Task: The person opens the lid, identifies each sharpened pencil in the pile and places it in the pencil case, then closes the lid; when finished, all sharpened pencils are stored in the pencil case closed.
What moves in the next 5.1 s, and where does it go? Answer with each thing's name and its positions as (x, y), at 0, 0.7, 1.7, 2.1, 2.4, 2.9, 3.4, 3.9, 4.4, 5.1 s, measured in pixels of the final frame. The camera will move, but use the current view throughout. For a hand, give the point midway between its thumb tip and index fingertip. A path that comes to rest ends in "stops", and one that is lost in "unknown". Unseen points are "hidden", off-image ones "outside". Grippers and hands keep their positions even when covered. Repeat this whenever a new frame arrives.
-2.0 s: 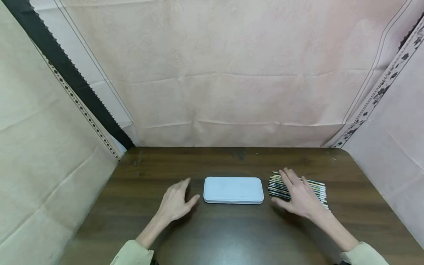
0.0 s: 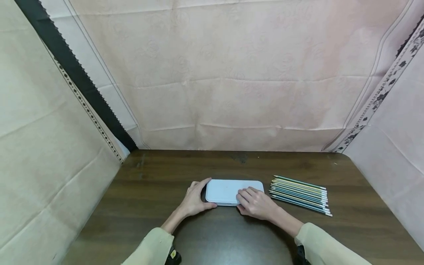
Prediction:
light blue pencil case: (235, 192) (235, 192) (235, 192) (236, 187) (236, 184) stops
right hand: (235, 201) (235, 200) (250, 184) (258, 170) (260, 164) (258, 162) (269, 173) (309, 201) (317, 208) (315, 210)

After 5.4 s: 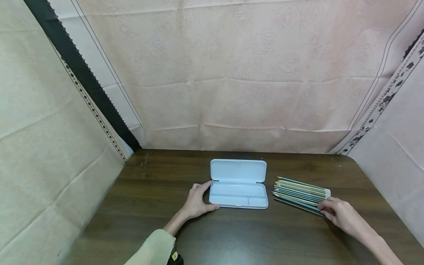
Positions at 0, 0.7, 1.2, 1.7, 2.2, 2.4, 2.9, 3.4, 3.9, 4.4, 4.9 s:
teal sharpened pencil: (301, 202) (287, 197) (270, 195) (256, 193) (246, 192) (243, 191) (240, 193) stops
right hand: (319, 211) (300, 204) (280, 198) (266, 195) (257, 194) (254, 194) (252, 194) (253, 193) (288, 193) (312, 202) (315, 204)

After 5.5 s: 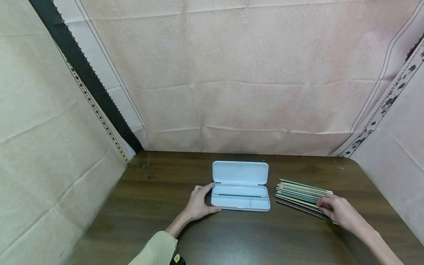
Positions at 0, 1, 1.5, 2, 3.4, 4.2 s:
yellow sharpened pencil: (304, 204) (295, 198) (280, 197) (264, 194) (242, 195) (242, 195)
right hand: (317, 208) (304, 203) (289, 200) (275, 199) (257, 197) (308, 199)

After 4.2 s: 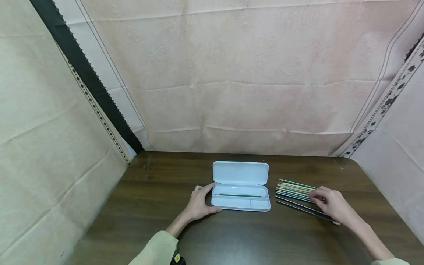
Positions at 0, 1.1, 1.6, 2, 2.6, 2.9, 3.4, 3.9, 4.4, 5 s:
pale blue sharpened pencil: (303, 199) (304, 199) (305, 198) (304, 197) (296, 196) (288, 196) (272, 194) (258, 192) (248, 192) (242, 192)
right hand: (308, 199) (319, 203) (318, 204) (318, 203) (310, 201) (300, 200) (282, 197) (268, 194) (259, 194) (253, 194)

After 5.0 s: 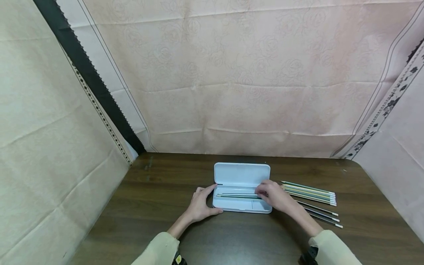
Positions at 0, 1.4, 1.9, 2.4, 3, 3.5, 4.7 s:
right hand: (255, 196) (313, 196) (320, 197) (320, 199) (320, 198) (321, 199) (312, 198)

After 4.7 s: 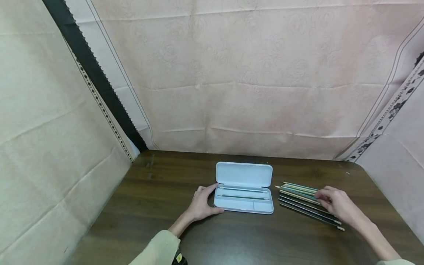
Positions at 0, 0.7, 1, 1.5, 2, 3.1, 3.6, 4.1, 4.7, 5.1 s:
pair of teal pencils: (303, 193) (289, 194) (275, 191) (253, 190) (246, 191) stops
right hand: (314, 199) (297, 197) (284, 195) (268, 195) (260, 195) (264, 193) (304, 193) (319, 194) stops

